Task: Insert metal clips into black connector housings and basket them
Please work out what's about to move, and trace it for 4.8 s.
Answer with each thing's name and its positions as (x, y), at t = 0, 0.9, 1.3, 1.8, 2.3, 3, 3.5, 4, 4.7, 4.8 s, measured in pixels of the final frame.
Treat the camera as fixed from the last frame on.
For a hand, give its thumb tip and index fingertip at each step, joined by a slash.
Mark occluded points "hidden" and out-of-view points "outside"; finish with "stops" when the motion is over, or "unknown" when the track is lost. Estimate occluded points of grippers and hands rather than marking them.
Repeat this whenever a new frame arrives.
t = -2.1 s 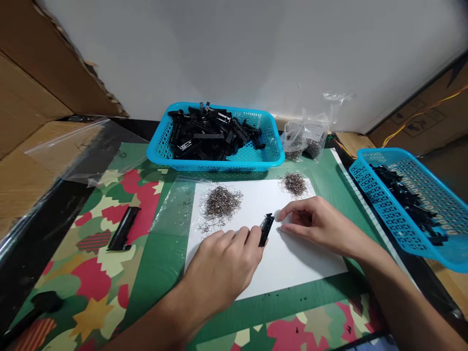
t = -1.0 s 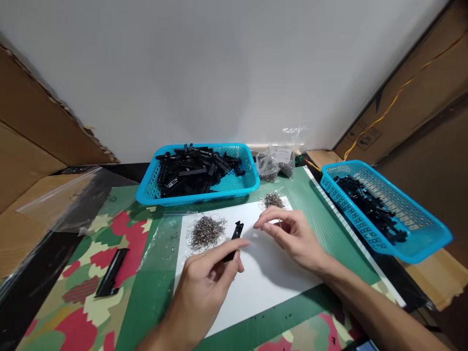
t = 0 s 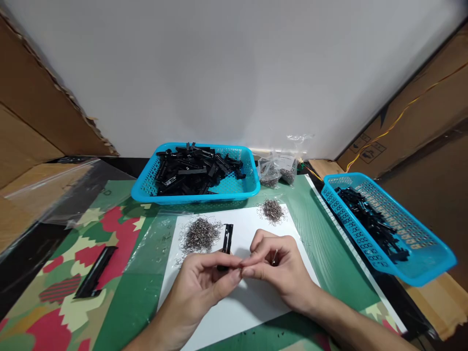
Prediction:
black connector housing: (227, 246) (230, 246) (236, 248) (249, 271) (243, 258) (244, 258) (243, 256) (244, 253) stops
left hand: (240, 271)/(242, 266) (247, 265)/(248, 277) (248, 273)/(251, 290) (242, 281)/(244, 291) (236, 268)/(238, 280) (240, 273)/(240, 284) (238, 272)/(240, 284) (238, 272)/(240, 284) (239, 267)/(240, 278) (240, 268)/(240, 278)
right hand: (239, 275)/(244, 271) (249, 267)/(247, 271) (256, 269)/(258, 277) (260, 246)/(257, 256) (252, 244)/(249, 257) (253, 246)/(249, 258) (253, 247)/(245, 255) (253, 247)/(250, 261) stops

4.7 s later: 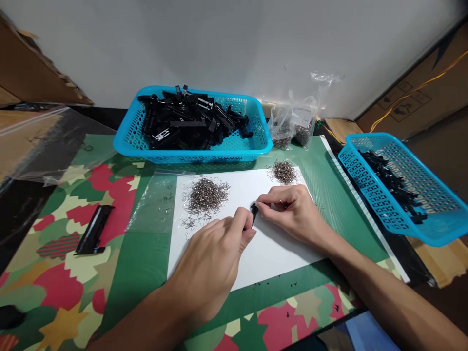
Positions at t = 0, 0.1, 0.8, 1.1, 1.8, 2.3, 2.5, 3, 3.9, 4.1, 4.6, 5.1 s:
black connector housing: (253, 214) (252, 213) (252, 214) (252, 216) (250, 223) (252, 223) (254, 218) (253, 219) (255, 218) stops
left hand: (245, 227)/(246, 236) (246, 227)/(247, 237) (251, 231)/(249, 239) (253, 233)/(250, 241) (253, 235)/(252, 223) (252, 236)/(250, 239) (252, 231)/(252, 237) (251, 232)/(249, 240) (248, 232)/(249, 242) (249, 231)/(250, 241) (253, 235)/(251, 243) (247, 234)/(251, 245)
right hand: (260, 205)/(257, 217) (261, 205)/(258, 219) (267, 207)/(254, 211) (261, 203)/(255, 208) (259, 202)/(256, 206) (259, 206)/(258, 210) (265, 207)/(261, 213) (264, 207)/(259, 213) (277, 192)/(257, 190) (279, 189)/(266, 192) (268, 187)/(265, 200) (266, 190)/(262, 208)

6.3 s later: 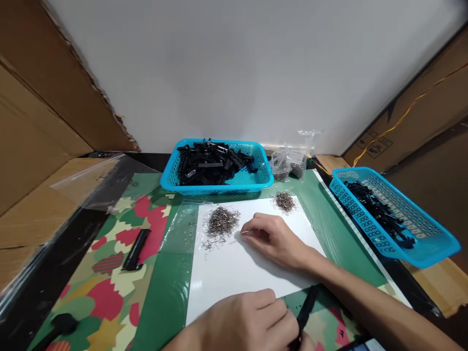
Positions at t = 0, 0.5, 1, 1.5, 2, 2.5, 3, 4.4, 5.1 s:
black connector housing: (305, 314) (287, 289) (282, 273) (229, 205) (251, 218) (253, 221) (251, 220) (256, 225) (252, 218)
thin metal pick tool: (245, 233) (235, 251) (244, 253) (246, 240) (264, 228) (262, 235) (276, 271) (294, 275) (288, 252)
left hand: (292, 328)/(303, 332) (286, 309)/(282, 316) (276, 299)/(294, 296) (226, 223)/(235, 232) (256, 231)/(256, 238) (253, 233)/(253, 245) (251, 231)/(250, 251) (257, 244)/(254, 217) (245, 229)/(251, 215)
right hand: (245, 235)/(240, 238) (236, 246)/(225, 248) (246, 256)/(241, 254) (250, 238)/(244, 245) (264, 228)/(261, 232) (263, 233)/(255, 235) (264, 240)/(254, 241) (267, 242)/(261, 248) (267, 230)/(258, 217)

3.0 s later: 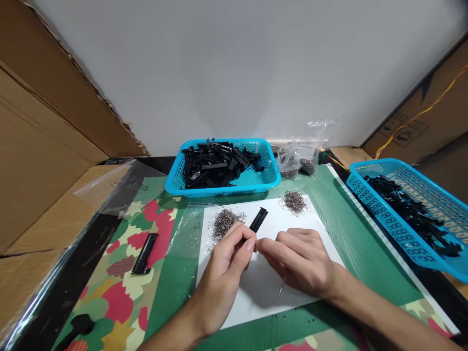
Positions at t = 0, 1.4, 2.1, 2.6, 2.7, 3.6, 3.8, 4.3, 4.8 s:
black connector housing: (256, 224) (260, 231) (257, 222) (268, 228) (267, 229) (267, 234) (268, 238) (265, 241) (264, 244)
thin metal pick tool: (282, 284) (303, 294) (296, 263) (291, 262) (290, 262) (276, 222) (274, 213) (272, 218) (271, 224)
left hand: (255, 237)/(255, 258) (261, 253)/(258, 223) (249, 235)/(256, 218) (260, 246)/(259, 218) (255, 243)/(257, 228) (255, 242)/(257, 236) (255, 244)/(259, 240) (255, 245)/(259, 243) (254, 245)/(261, 248)
right hand: (269, 247)/(258, 248) (272, 251)/(264, 259) (272, 237)/(262, 223) (280, 234)/(268, 233) (277, 234)/(267, 234) (272, 218)/(265, 227) (268, 217)/(264, 234) (260, 223)/(265, 233) (260, 230)/(264, 242)

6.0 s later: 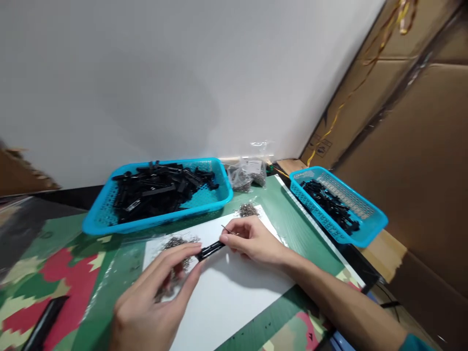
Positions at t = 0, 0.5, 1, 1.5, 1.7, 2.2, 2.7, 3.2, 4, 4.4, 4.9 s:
black connector housing: hidden hidden hidden hidden (202, 188) (200, 260) (223, 286) (222, 285) stops
thin metal pick tool: (227, 231) (222, 206) (218, 188) (222, 217) (224, 233) (230, 288) hidden hidden hidden (255, 230) (255, 232)
left hand: (200, 264)/(201, 250) (193, 269)/(203, 264) (189, 281)/(208, 284) (191, 303)/(206, 315) (191, 295)/(205, 306) (197, 267)/(212, 252) (229, 289)/(235, 289) (231, 285)/(236, 280) (229, 278)/(232, 287) (230, 278)/(230, 293) (231, 281)/(231, 296)
right hand: (218, 238)/(225, 245) (324, 183)/(325, 191) (219, 189)/(221, 188) (205, 198)/(206, 189) (209, 192)/(213, 195) (206, 286)/(208, 282) (259, 217)/(265, 222) (252, 231)/(254, 232) (258, 228)/(257, 233) (255, 232)/(259, 233) (259, 229)/(260, 233)

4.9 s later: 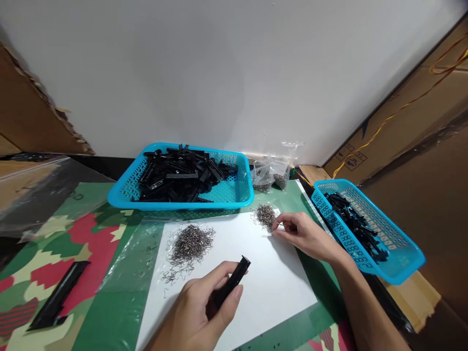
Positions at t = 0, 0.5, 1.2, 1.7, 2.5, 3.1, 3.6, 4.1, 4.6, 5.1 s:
black connector housing: (231, 283) (232, 281) (233, 283) (230, 282) (220, 279) (219, 276) (219, 262) (226, 273) (234, 270) (235, 276)
thin metal pick tool: (270, 234) (268, 234) (259, 238) (265, 237) (252, 280) (253, 265) (251, 261) (248, 256) hidden hidden
left hand: (247, 284)/(241, 298) (246, 284)/(240, 297) (249, 283)/(243, 298) (247, 281)/(242, 293) (235, 273)/(230, 283) (234, 272)/(230, 278) (235, 269)/(231, 249) (234, 277)/(232, 247) (241, 283)/(239, 281) (244, 284)/(226, 299)
right hand: (275, 231)/(275, 235) (273, 235)/(272, 238) (265, 239)/(265, 244) (266, 235)/(269, 237) (247, 268)/(240, 272) (238, 273)/(238, 271) (244, 265)/(243, 267) (252, 258)/(249, 261) (254, 254)/(252, 258) (249, 257)/(255, 267)

